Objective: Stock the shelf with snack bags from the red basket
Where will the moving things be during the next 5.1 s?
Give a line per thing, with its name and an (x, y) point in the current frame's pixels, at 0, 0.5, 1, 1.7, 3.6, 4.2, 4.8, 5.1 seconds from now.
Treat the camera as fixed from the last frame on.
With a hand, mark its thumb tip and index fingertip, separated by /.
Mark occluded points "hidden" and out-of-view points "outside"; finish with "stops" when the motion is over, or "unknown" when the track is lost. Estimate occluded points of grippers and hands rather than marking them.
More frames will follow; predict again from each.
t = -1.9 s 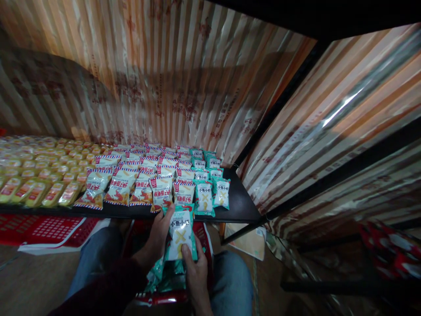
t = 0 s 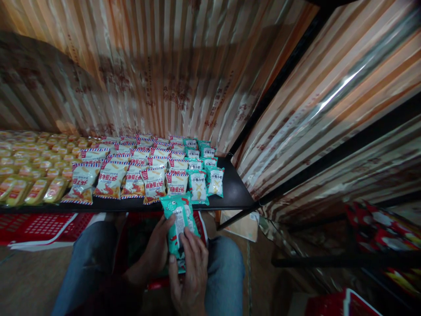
teal and white snack bag: (180, 228) (181, 223) (185, 223) (212, 229) (228, 222) (228, 217) (230, 210) (230, 207)
left hand: (177, 216)/(181, 214) (176, 214)/(182, 212) (181, 215)/(185, 212) (202, 232)/(206, 220) (224, 217)/(220, 218) (225, 216)/(220, 211) (224, 211)/(219, 205) (225, 211)/(218, 202)
right hand: (178, 256)/(181, 237) (191, 250)/(189, 237) (200, 246)/(202, 229) (204, 243)/(217, 230) (228, 236)/(228, 228) (233, 226)/(230, 220) (236, 214)/(234, 209) (235, 209)/(232, 206)

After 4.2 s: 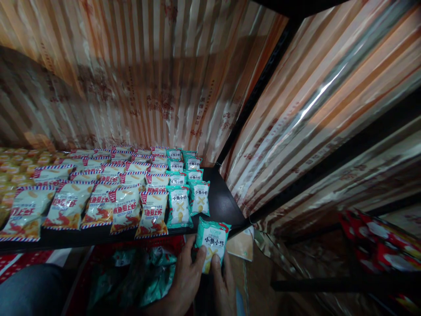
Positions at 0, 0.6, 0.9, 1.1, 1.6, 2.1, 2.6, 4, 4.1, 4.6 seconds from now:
teal and white snack bag: (212, 244) (214, 234) (214, 229) (213, 221) (214, 217) (217, 216) (213, 215) (208, 213) stops
left hand: (206, 245)/(203, 236) (207, 237)/(202, 227) (207, 237)/(201, 223) (207, 230)/(200, 215) (208, 229)/(200, 213) (209, 234)/(204, 214) (194, 236)/(199, 220) (188, 236)/(190, 220) stops
right hand: (217, 257)/(216, 245) (220, 241)/(220, 231) (219, 233)/(217, 227) (219, 224)/(217, 218) (219, 220)/(217, 216) (223, 219)/(219, 218) (221, 216)/(216, 217) (216, 214)/(211, 215) stops

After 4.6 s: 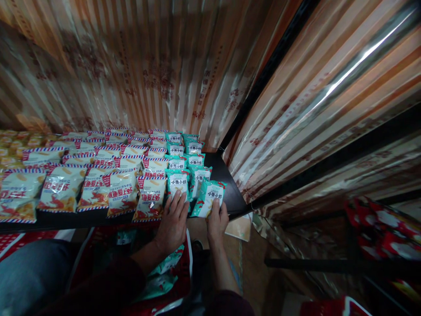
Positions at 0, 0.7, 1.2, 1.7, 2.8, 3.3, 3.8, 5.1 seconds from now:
teal and white snack bag: (209, 198) (213, 199) (216, 193) (212, 194) (223, 198) (231, 188) (230, 181) (226, 166)
left hand: (186, 220)/(190, 204) (191, 216)/(196, 198) (190, 211)/(193, 195) (188, 210)/(193, 195) (200, 227)/(212, 208) (217, 215)/(221, 195) (223, 207)/(224, 187) (229, 196)/(228, 177)
right hand: (217, 200)/(212, 201) (222, 200)/(215, 202) (224, 195)/(218, 196) (220, 194)/(215, 196) (230, 201)/(224, 202) (238, 193)/(239, 187) (234, 189)/(238, 183) (232, 173)/(233, 173)

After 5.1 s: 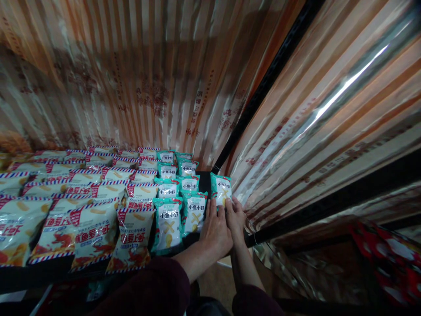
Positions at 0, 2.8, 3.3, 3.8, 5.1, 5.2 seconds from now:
teal and white snack bag: (222, 190) hidden hidden (203, 172) stops

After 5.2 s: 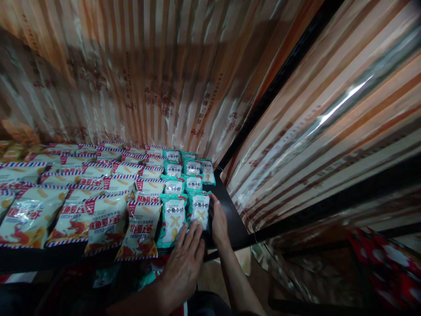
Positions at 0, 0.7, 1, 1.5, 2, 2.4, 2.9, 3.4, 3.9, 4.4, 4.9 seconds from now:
teal and white snack bag: hidden hidden hidden hidden hidden hidden hidden hidden (112, 315) (120, 308) outside
left hand: (204, 267)/(205, 243) (187, 250)/(194, 229) (186, 252)/(195, 232) (176, 294)/(189, 279) outside outside outside/(103, 313) (107, 302)/(106, 304) (105, 297)/(110, 291) (103, 292)/(107, 293) (106, 314)/(112, 304)

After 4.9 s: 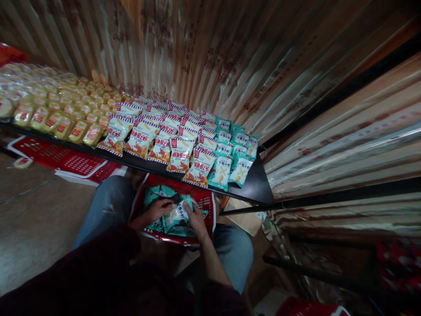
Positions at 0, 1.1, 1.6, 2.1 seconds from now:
left hand: (175, 206)/(175, 205) (175, 219)/(173, 217) (173, 213)/(172, 211) (172, 206)/(172, 208)

